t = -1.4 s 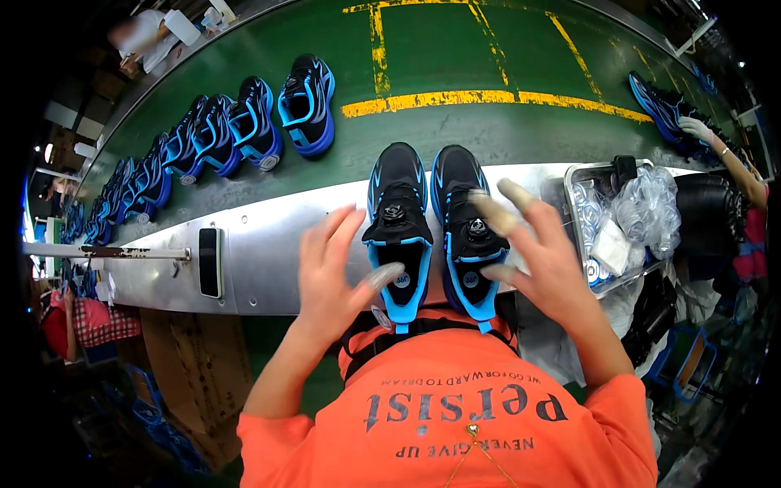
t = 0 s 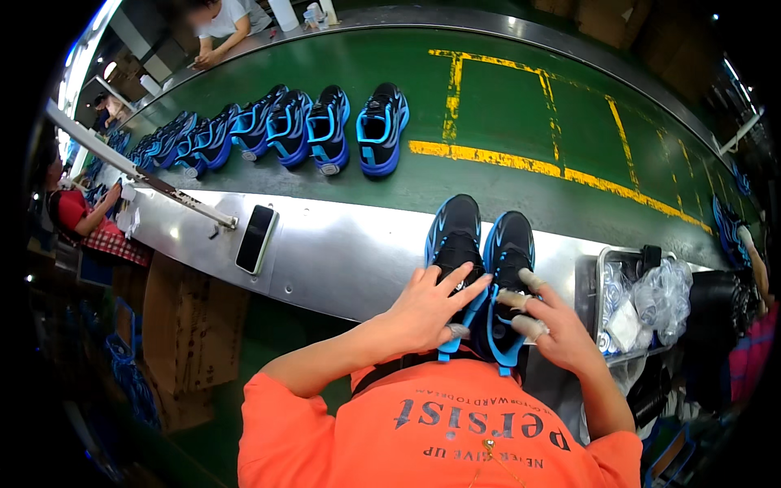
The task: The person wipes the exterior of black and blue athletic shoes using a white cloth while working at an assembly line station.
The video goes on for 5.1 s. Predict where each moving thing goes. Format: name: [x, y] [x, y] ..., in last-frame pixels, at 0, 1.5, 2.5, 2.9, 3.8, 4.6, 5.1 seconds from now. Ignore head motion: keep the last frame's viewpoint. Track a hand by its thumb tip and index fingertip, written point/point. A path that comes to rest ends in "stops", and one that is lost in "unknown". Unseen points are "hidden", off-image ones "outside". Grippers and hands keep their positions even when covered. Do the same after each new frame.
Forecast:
black and blue athletic shoe: [454, 262] [475, 275] [484, 276] [487, 275] [494, 276] stops
black and blue athletic shoe: [508, 283] [526, 290] [532, 288] [536, 288] [538, 288] [537, 282] [544, 284]
left hand: [460, 317]/[473, 288] [485, 305]/[493, 280] [478, 301]/[494, 277] [479, 297]/[494, 274] [478, 299]/[499, 277] [537, 333]/[541, 326] [494, 298]/[506, 277]
right hand: [515, 328]/[508, 299] [524, 319]/[527, 298] [529, 316]/[533, 293] [534, 319]/[541, 299] [536, 313]/[543, 292] [537, 315]/[537, 294] [553, 295]/[552, 284]

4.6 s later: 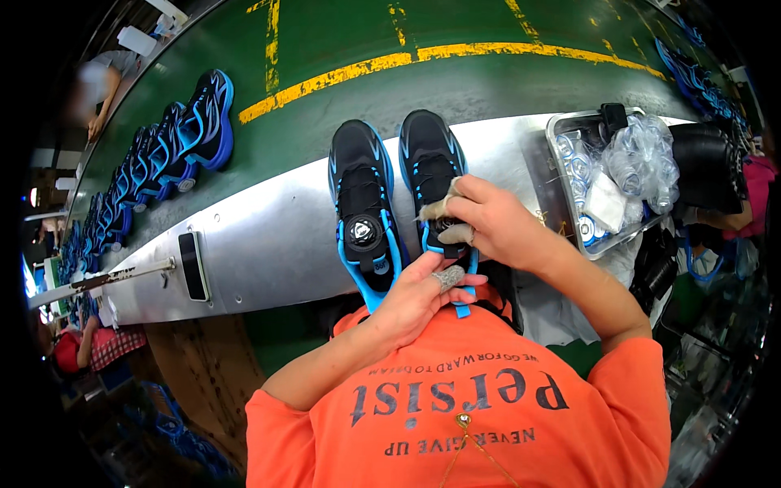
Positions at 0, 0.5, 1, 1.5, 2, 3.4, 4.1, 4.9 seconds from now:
black and blue athletic shoe: [364, 211] [371, 211] [374, 211] [379, 204] [388, 206] [407, 199] [417, 192] [349, 75]
black and blue athletic shoe: [436, 199] [443, 200] [444, 199] [447, 189] [455, 194] [478, 189] [478, 189] [415, 112]
left hand: [455, 268]/[466, 252] [379, 242]/[384, 211] [378, 241]/[388, 209] [383, 263]/[402, 254] [404, 228]/[379, 212] [418, 255]/[427, 236] [444, 274]/[449, 254] [406, 98]/[394, 113]
right hand: [447, 244]/[434, 218] [458, 212]/[450, 198] [435, 216]/[428, 201] [386, 242]/[370, 221] [420, 225]/[395, 186] [422, 224]/[409, 201] [491, 168]/[482, 143] [537, 179]/[529, 154]

